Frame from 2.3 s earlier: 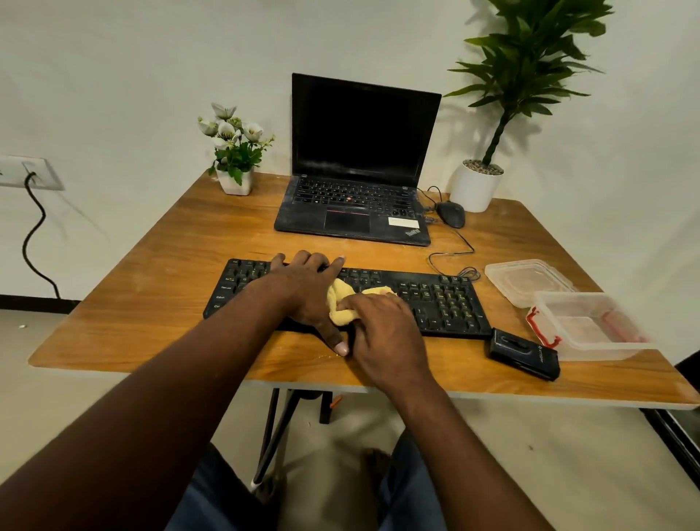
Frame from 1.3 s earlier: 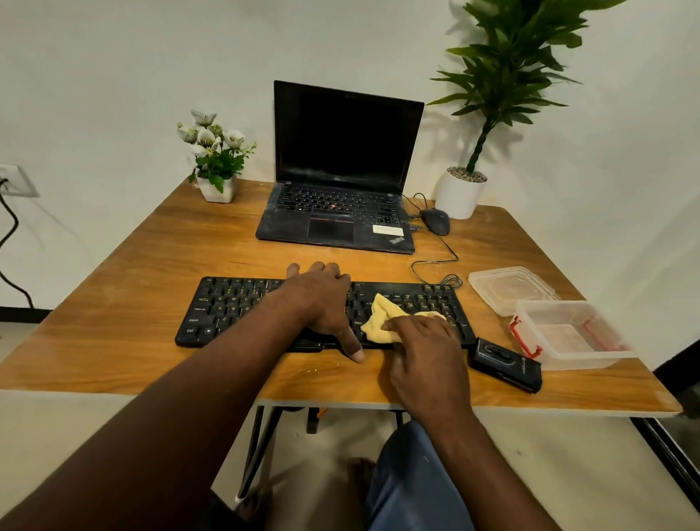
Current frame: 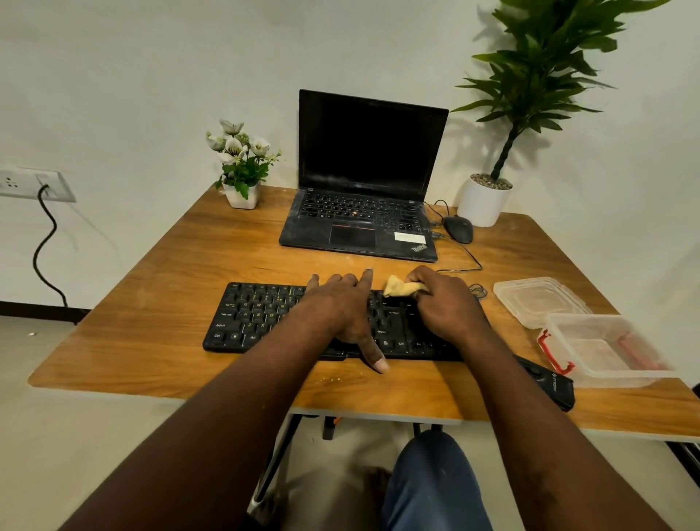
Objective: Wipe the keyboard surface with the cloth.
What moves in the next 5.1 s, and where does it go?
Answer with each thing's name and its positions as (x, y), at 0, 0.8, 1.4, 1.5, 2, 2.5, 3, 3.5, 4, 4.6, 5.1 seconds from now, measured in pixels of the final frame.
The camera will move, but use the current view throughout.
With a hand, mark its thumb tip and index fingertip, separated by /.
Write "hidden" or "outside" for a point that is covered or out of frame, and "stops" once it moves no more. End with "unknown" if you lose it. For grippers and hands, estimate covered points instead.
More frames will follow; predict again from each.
yellow cloth: (402, 288) (408, 290) (432, 326) (427, 325) (428, 342) (411, 354) (431, 352) (405, 338) (400, 336) (379, 335) (377, 332)
black external keyboard: (346, 321) (348, 321) (347, 323) (347, 322) (347, 323) (349, 323) (337, 324) (309, 328) stops
left hand: (387, 366)/(370, 264) (383, 365)/(366, 283) (383, 366)/(366, 284) (383, 367)/(365, 285) (382, 366)/(368, 280) (377, 366)/(371, 278) (367, 371)/(363, 279) (377, 380)/(379, 283) (373, 379)/(375, 282) (367, 378)/(373, 279) (368, 376)/(372, 279)
right hand: (419, 292)/(404, 282) (423, 301)/(416, 282) (453, 349)/(439, 321) (444, 346)/(432, 319) (438, 385)/(422, 350) (424, 403)/(408, 364) (446, 399)/(433, 359) (422, 368)/(414, 340) (417, 364)/(406, 332) (378, 368)/(380, 342) (378, 361)/(379, 330)

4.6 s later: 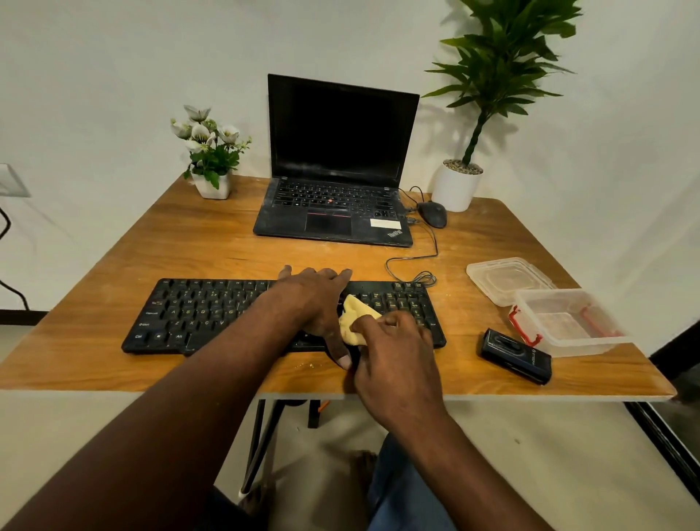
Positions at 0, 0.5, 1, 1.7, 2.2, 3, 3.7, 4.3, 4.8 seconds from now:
yellow cloth: (355, 317) (353, 314) (355, 308) (378, 310) (379, 318) (361, 323) (377, 309) (423, 277) (377, 288)
right hand: (355, 349)/(356, 324) (355, 342)/(355, 312) (369, 328)/(359, 300) (393, 339)/(382, 309) (398, 345)/(384, 313) (379, 356)/(364, 330) (394, 337)/(381, 307) (439, 271)/(435, 256) (391, 301)/(387, 280)

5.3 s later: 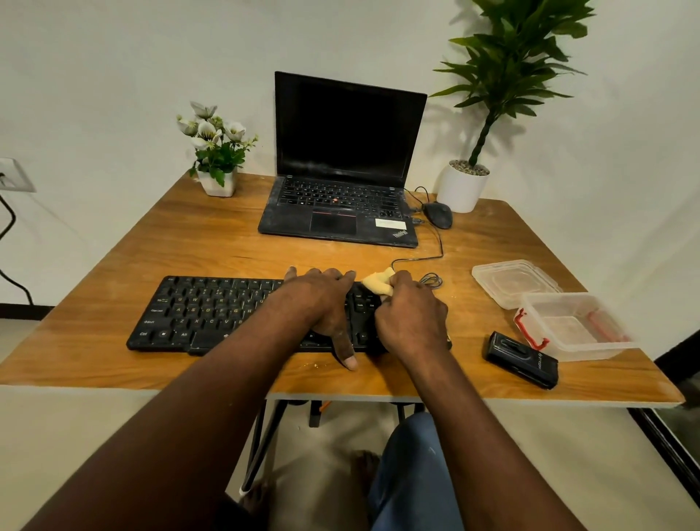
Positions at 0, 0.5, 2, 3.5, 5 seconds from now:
yellow cloth: (380, 282) (384, 320) (365, 323) (403, 318) (441, 274)
left hand: (353, 360)/(353, 267) (354, 361)/(353, 267) (350, 356)/(351, 259) (375, 359)/(364, 278) (389, 355)/(372, 299)
right hand: (385, 301)/(390, 282) (391, 344)/(391, 317) (374, 342)/(372, 321) (422, 329)/(409, 301) (455, 277)/(454, 264)

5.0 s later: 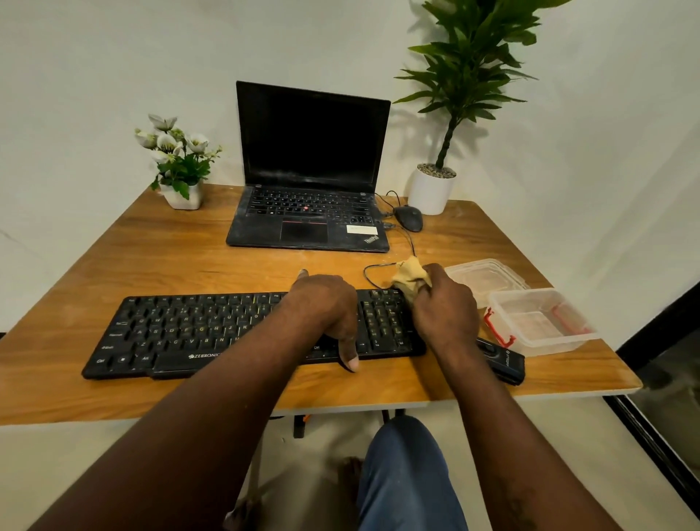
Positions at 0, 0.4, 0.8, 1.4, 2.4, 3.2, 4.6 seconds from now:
yellow cloth: (410, 278) (362, 283) (378, 287) (393, 280) (368, 297) (450, 307) (382, 320)
right hand: (423, 281)/(422, 268) (376, 291)/(369, 272) (392, 287)/(385, 267) (405, 285)/(403, 269) (381, 323)/(372, 294) (481, 290)/(471, 284) (382, 289)/(383, 277)

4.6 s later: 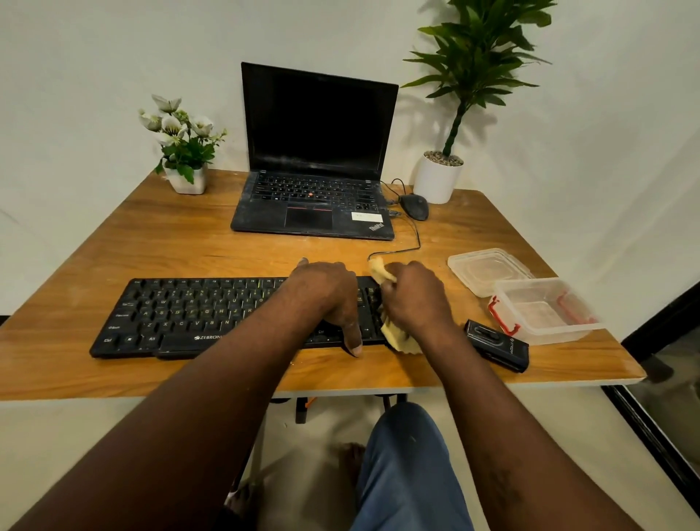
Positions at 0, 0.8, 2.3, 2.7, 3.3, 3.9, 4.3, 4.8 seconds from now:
yellow cloth: (387, 307) (420, 312) (374, 332) (425, 333) (413, 348) (393, 342) (395, 331) (397, 299)
black external keyboard: (264, 314) (261, 314) (260, 315) (259, 313) (266, 312) (283, 303) (296, 286) (310, 261)
left hand: (362, 349)/(348, 290) (363, 349)/(349, 294) (357, 352)/(351, 278) (360, 351)/(352, 275) (351, 351)/(347, 271) (221, 347)/(144, 297) (254, 314)/(191, 264) (278, 280)/(221, 242)
right hand: (388, 275)/(389, 263) (418, 272)/(418, 260) (378, 338)/(377, 308) (431, 345)/(433, 316) (419, 327)/(411, 317) (404, 319)/(408, 309) (407, 303)/(410, 294) (410, 276)/(417, 263)

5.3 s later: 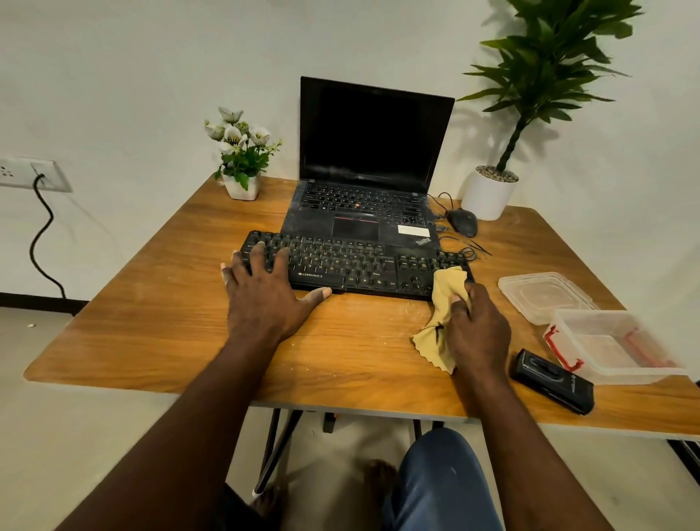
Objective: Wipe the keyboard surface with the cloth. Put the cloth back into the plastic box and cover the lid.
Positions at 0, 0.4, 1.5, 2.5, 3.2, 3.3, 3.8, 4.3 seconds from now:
yellow cloth: (442, 313) (441, 313) (473, 385) (672, 394) (626, 331) (619, 332) (603, 340) (596, 346)
left hand: (330, 284)/(283, 246) (328, 288)/(288, 250) (447, 340)/(450, 337) (693, 359)/(658, 356) (620, 330)/(599, 278) (614, 332)/(616, 297) (582, 345)/(570, 331) (586, 355)/(572, 325)
right hand: (460, 295)/(466, 280) (460, 298)/(465, 282) (478, 352)/(462, 343) (686, 362)/(668, 342) (669, 311)/(673, 300) (638, 306)/(650, 295) (630, 336)/(635, 320) (616, 348)/(610, 335)

